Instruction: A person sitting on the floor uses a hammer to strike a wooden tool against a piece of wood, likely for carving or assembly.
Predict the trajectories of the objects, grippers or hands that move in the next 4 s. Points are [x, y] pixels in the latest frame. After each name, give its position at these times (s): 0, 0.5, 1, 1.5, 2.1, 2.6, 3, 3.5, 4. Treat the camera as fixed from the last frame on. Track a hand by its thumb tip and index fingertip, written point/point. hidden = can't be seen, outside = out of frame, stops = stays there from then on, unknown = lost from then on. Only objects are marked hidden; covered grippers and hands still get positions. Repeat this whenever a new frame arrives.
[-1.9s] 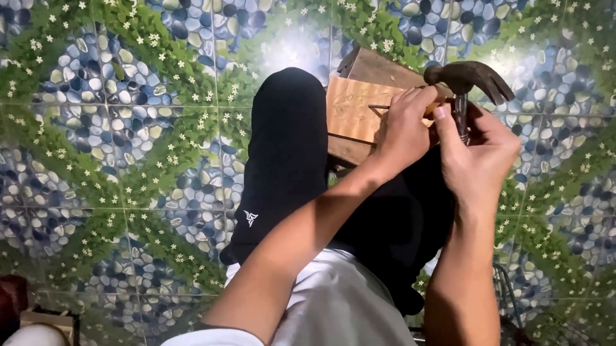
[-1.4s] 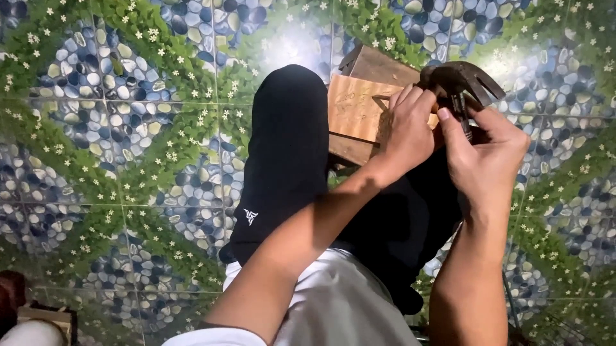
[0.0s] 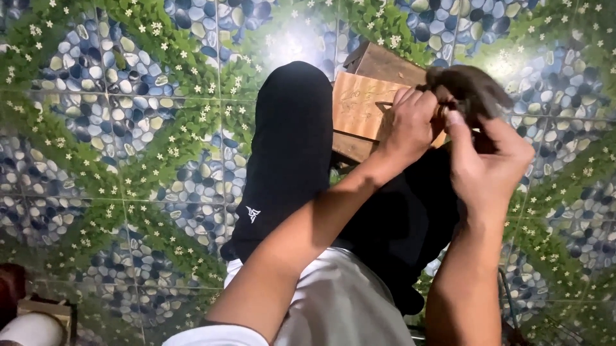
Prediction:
claw hammer: [469, 106] [498, 172] [497, 176] [499, 169] [450, 190] [440, 205] [439, 211] stops
wooden-handled chisel: [420, 108] [420, 117] [419, 111] [420, 107] [410, 99] [387, 64] [373, 57] [388, 73] [382, 71]
left hand: [447, 108]/[434, 112] [454, 113]/[442, 114] [449, 101]/[426, 117] [449, 97]/[426, 113] [436, 83]/[411, 106] [419, 52]/[390, 79] [402, 36]/[374, 71] [423, 68]/[387, 91] [409, 69]/[383, 89]
right hand: [454, 115]/[459, 103] [485, 168]/[478, 170] [485, 170]/[466, 177] [492, 172]/[460, 192] [452, 195]/[445, 181] [442, 211]/[430, 196] [441, 216]/[428, 203] stops

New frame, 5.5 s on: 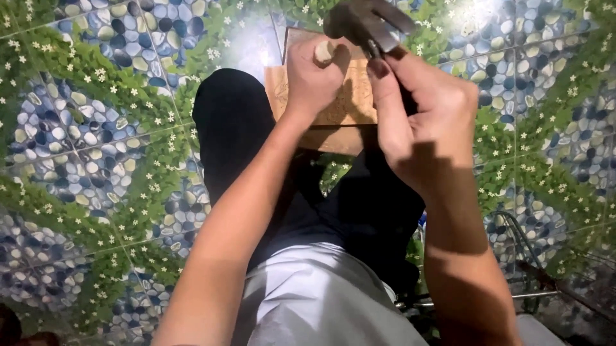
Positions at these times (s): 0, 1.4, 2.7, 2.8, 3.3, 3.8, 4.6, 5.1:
claw hammer: [377, 56] [356, 48] [407, 72] [419, 98] [362, 179] [350, 196] [376, 211] [405, 182]
wooden-handled chisel: [323, 58] hidden [322, 58] [307, 60] [237, 128] [238, 128] [320, 74] [363, 49]
left hand: [342, 46]/[325, 72] [342, 51]/[343, 72] [354, 38]/[329, 74] [339, 39]/[317, 78] [225, 88]/[223, 134] [220, 90]/[224, 133] [352, 51]/[331, 89] [397, 43]/[375, 72]
right hand: [384, 71]/[368, 85] [329, 42]/[360, 71] [398, 87]/[394, 118] [417, 116]/[401, 125] [356, 195]/[360, 181] [346, 212]/[352, 196] [369, 226]/[374, 202] [399, 203]/[407, 181]

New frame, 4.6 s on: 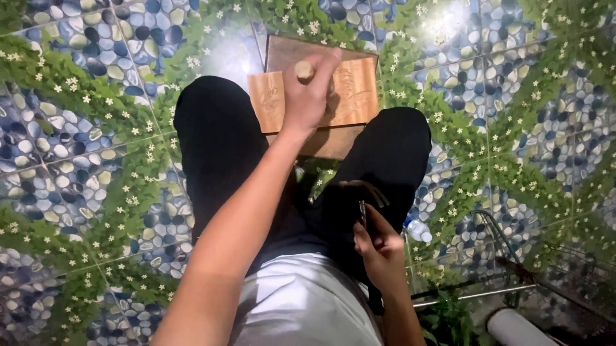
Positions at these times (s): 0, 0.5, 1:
claw hammer: [364, 211] [392, 181] [445, 48]
wooden-handled chisel: [305, 76] [346, 53] [363, 46]
left hand: [336, 54]/[317, 91] [378, 47]/[358, 75] [384, 38]/[366, 62]
right hand: [359, 227]/[361, 203] [387, 203]/[393, 180] [441, 53]/[435, 72]

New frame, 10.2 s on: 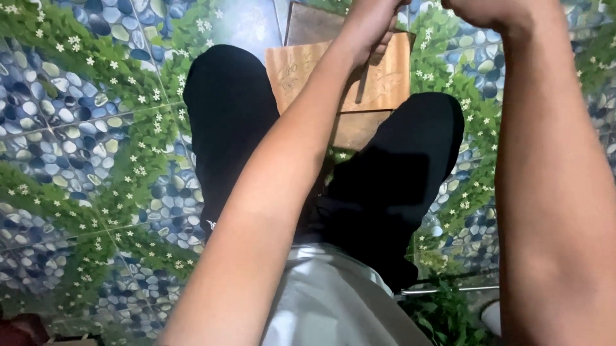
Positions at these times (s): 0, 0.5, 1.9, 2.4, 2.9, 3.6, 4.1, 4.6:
claw hammer: hidden hidden [284, 212] [274, 223] [277, 213] [263, 205] stops
wooden-handled chisel: [369, 53] [363, 59] [262, 208] [247, 220] [258, 209] [239, 201] [236, 200] [234, 204]
carved light wooden board: [340, 75] [340, 75] [329, 73] [328, 76] [327, 82] [331, 85] stops
dark wooden stool: [344, 78] [344, 78] [328, 85] stops
left hand: outside/[391, 15] outside/[382, 22] [304, 185]/[288, 230] [290, 194]/[277, 239] [299, 184]/[285, 226] [280, 175]/[268, 219] [274, 173]/[265, 217] [273, 174]/[264, 218]

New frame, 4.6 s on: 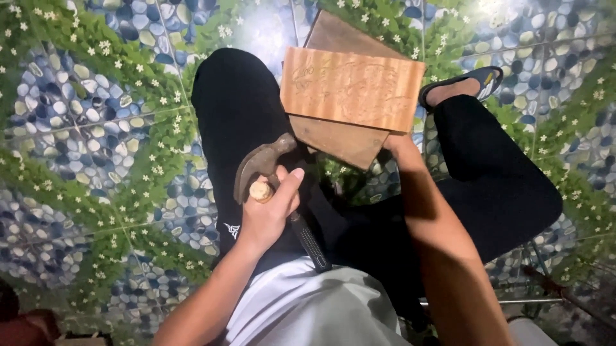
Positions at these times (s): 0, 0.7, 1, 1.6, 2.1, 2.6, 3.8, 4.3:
claw hammer: [284, 195] [290, 188] [289, 178] [310, 166] [300, 172] [302, 181] [303, 195] [304, 201]
wooden-handled chisel: [261, 193] [268, 181] [268, 171] [291, 158] [278, 165] [279, 175] [279, 187] [280, 192]
dark wooden stool: [348, 90] [350, 87] [350, 91] [366, 66] [361, 77] [360, 85] [363, 92] [363, 92]
left hand: [299, 166]/[289, 209] [305, 159]/[294, 197] [306, 148]/[294, 187] [329, 136]/[314, 179] [317, 139]/[305, 185] [320, 150]/[306, 196] [323, 164]/[310, 207] [325, 168]/[311, 212]
right hand: [403, 147]/[393, 131] [407, 145]/[398, 132] [402, 146]/[392, 134] [405, 122]/[404, 123] [422, 128]/[422, 122] [417, 131]/[414, 124] [421, 125]/[418, 118] [414, 126]/[411, 119]

